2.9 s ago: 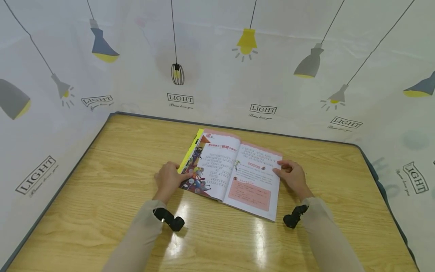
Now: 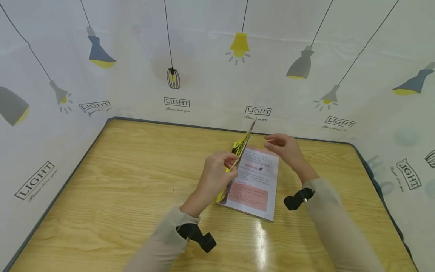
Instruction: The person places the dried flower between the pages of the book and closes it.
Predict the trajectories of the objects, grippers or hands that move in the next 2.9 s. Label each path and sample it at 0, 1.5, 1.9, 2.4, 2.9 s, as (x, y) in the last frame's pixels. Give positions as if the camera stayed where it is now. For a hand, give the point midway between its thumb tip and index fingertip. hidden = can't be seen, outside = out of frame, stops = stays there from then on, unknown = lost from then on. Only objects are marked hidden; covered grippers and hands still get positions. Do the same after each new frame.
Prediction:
left hand: (237, 163) (249, 184) (241, 186) (234, 185) (234, 185)
right hand: (263, 141) (271, 149) (276, 159) (276, 167) (273, 169)

